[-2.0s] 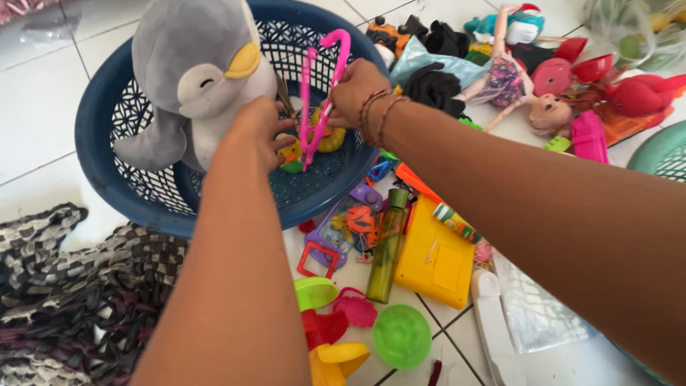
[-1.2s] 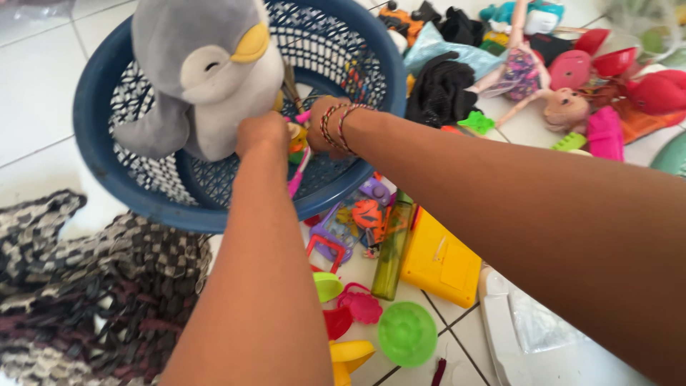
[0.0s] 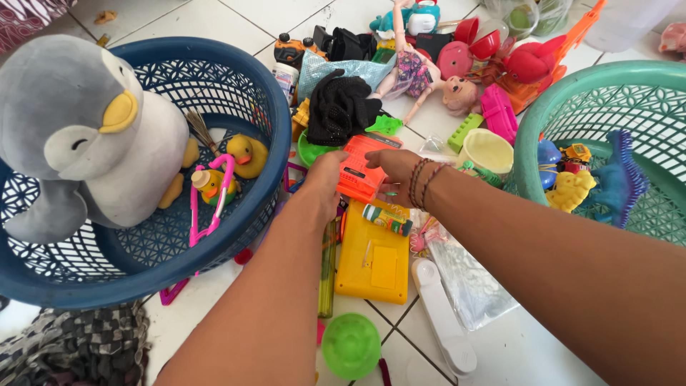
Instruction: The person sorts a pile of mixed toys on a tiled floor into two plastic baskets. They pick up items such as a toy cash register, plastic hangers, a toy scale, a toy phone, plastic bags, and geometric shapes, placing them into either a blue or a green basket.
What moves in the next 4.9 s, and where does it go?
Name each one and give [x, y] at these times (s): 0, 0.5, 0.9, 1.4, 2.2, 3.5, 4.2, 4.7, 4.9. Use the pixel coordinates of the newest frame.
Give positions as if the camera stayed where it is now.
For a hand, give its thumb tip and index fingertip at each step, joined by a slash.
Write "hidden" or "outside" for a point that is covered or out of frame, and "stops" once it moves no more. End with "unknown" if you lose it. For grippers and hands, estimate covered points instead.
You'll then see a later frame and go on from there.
orange plastic case: [364, 166] [380, 163] [412, 116] [439, 72] [397, 140] outside outside [662, 256] [648, 264]
left hand: [344, 151]/[351, 154] [342, 150]/[344, 156] [364, 113]/[383, 128] [385, 55]/[412, 58] [399, 127]/[407, 156] outside [680, 222]/[684, 230] [566, 65]/[569, 72] [401, 114]/[408, 115]
right hand: [369, 165]/[368, 156] [397, 167]/[418, 148] [448, 145]/[469, 114] [476, 119]/[467, 87] [433, 143]/[405, 124] outside outside [660, 72]/[649, 56] [482, 121]/[466, 116]

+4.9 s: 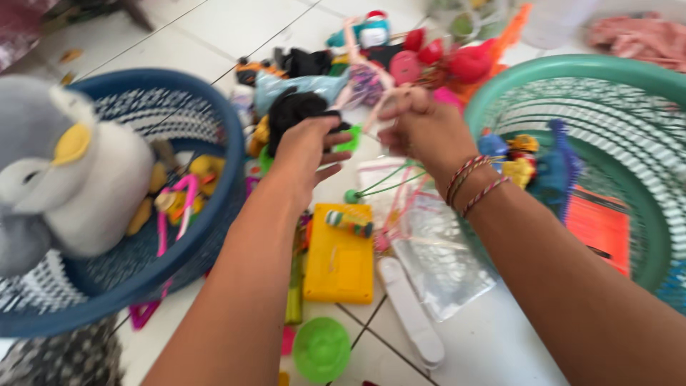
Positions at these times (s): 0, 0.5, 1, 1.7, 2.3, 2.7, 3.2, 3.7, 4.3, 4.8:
pink heart-shaped plastic toy: [176, 212] [170, 211] [165, 211] [243, 77] [413, 80] [666, 105] [599, 173] [556, 199] [564, 200] [539, 236]
left hand: [328, 123]/[338, 123] [163, 151]/[175, 156] [185, 238]/[163, 235] [289, 131]/[281, 119] [368, 117]/[374, 104] [598, 127]/[578, 112] [551, 181]/[535, 169] [507, 163]/[501, 150] [528, 170]/[546, 132] [352, 129]/[356, 126]
right hand: [399, 121]/[385, 118] [312, 199]/[300, 197] [304, 196]/[294, 194] [292, 93]/[282, 106] [455, 77]/[425, 77] outside [623, 174]/[620, 169] [559, 195]/[545, 192] [549, 194]/[548, 183] [520, 103]/[520, 93]

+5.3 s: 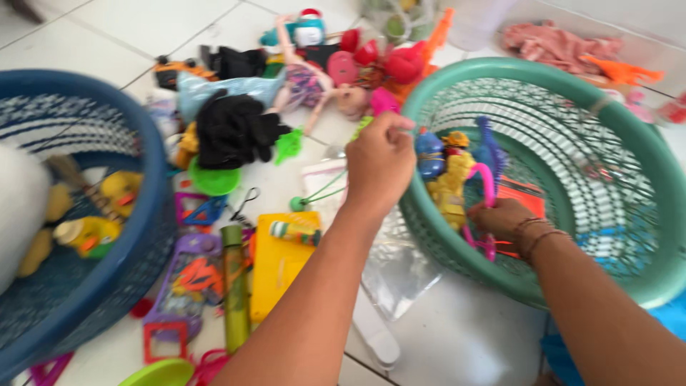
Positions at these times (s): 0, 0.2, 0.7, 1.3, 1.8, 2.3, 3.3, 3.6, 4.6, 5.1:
pink heart-shaped plastic toy: [482, 209] [499, 207] [610, 126] [554, 163] [529, 156] [527, 175] stops
green and pink toy scale: [327, 189] [327, 189] [327, 189] [327, 189] [327, 189] [327, 189] [327, 189] [327, 189] [314, 144] [364, 76]
blue toy dinosaur: [488, 150] [488, 150] [499, 144] [509, 138] [506, 123] [507, 123] [519, 119] [485, 157] stops
left hand: [403, 135]/[408, 127] [471, 128]/[475, 119] [549, 120]/[540, 96] [506, 182]/[519, 157] [515, 162]/[504, 142] [508, 158]/[507, 142] [520, 146]/[518, 137] [442, 96]/[448, 87] [326, 195]/[302, 161] [288, 134]/[287, 125]
right hand: [475, 217]/[469, 215] [498, 210]/[488, 207] [619, 114]/[626, 110] [591, 174]/[621, 149] [519, 165]/[521, 160] [510, 148]/[500, 141] [539, 137]/[528, 129] [514, 77]/[502, 70] [320, 128]/[310, 124] [353, 25]/[353, 44]

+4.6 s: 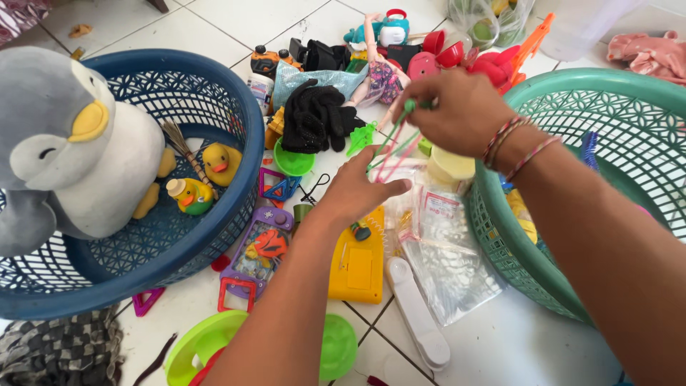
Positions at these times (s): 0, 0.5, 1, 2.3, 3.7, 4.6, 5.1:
green and pink toy scale: [399, 134] [473, 68] outside [597, 216] [584, 227] stops
small bottle with colorful label: [359, 229] [359, 229] [359, 229] [359, 229] [330, 176] [329, 136] [378, 125]
left hand: [405, 185]/[383, 150] [389, 117]/[384, 111] [596, 70]/[580, 97] [557, 121]/[560, 126] [317, 167]/[325, 173] [324, 124]/[328, 117] [374, 112]/[381, 102]
right hand: [413, 118]/[403, 114] [480, 13]/[471, 34] outside [623, 202]/[610, 203] [340, 187]/[338, 190] [347, 157]/[339, 154] [382, 134]/[378, 135]

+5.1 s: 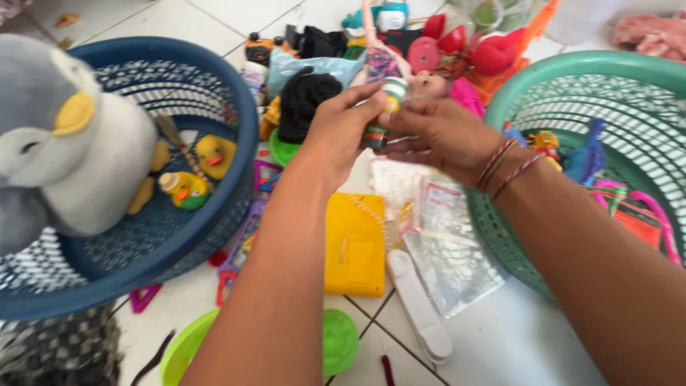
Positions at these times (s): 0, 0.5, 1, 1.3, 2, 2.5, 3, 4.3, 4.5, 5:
small bottle with colorful label: [385, 113] [567, 119] [516, 166] [511, 173] stops
pale yellow plastic bowl: [455, 137] [455, 137] [455, 137] [455, 137] [462, 143] [437, 108] [374, 121] [620, 230] [610, 228] [592, 260]
left hand: [381, 99]/[387, 88] [539, 108]/[545, 83] [454, 146]/[451, 119] [438, 150]/[443, 127] [364, 162]/[372, 143] [361, 136]/[364, 139] [355, 117]/[355, 96] [600, 156]/[593, 153] [597, 155]/[590, 151] [383, 118]/[389, 126]
right hand: [390, 121]/[385, 122] [580, 118]/[578, 113] [509, 174]/[508, 165] [520, 163]/[517, 144] [417, 168]/[422, 158] [420, 161]/[421, 144] [422, 139]/[428, 120] [646, 247]/[652, 257] [635, 241]/[644, 252] [473, 94]/[464, 92]

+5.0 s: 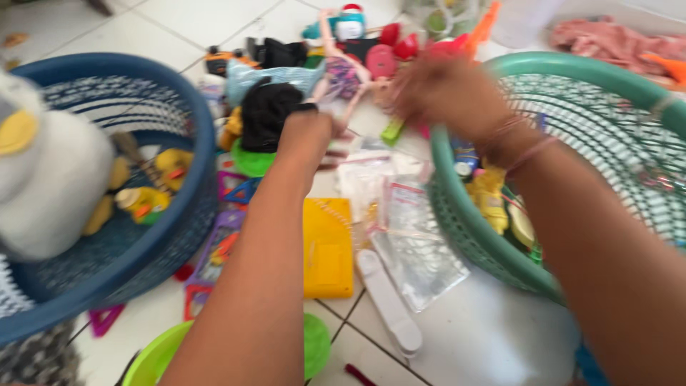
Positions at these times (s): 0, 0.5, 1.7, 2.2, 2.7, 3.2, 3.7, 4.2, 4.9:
yellow toy phone base: [327, 249] [315, 249] [297, 128] [255, 112] [292, 175] [299, 144] [298, 177] [323, 189] [284, 173]
white toy phone handset: [388, 300] [388, 300] [336, 207] [337, 216] [371, 252] [368, 224] [365, 188] [332, 137] [309, 144]
left hand: [336, 126]/[342, 133] [298, 207]/[296, 209] [263, 121]/[294, 125] [230, 107]/[249, 105] [268, 151]/[280, 156] [248, 115]/[289, 130] [279, 168]/[303, 162] [291, 178]/[317, 170] [270, 156]/[301, 149]
right hand: [411, 100]/[404, 98] [332, 230]/[355, 211] [352, 94]/[345, 117] [355, 131]/[352, 148] [338, 133]/[355, 154] [302, 167]/[301, 132] [369, 26]/[350, 40] [413, 9]/[389, 26] [314, 142]/[340, 149]

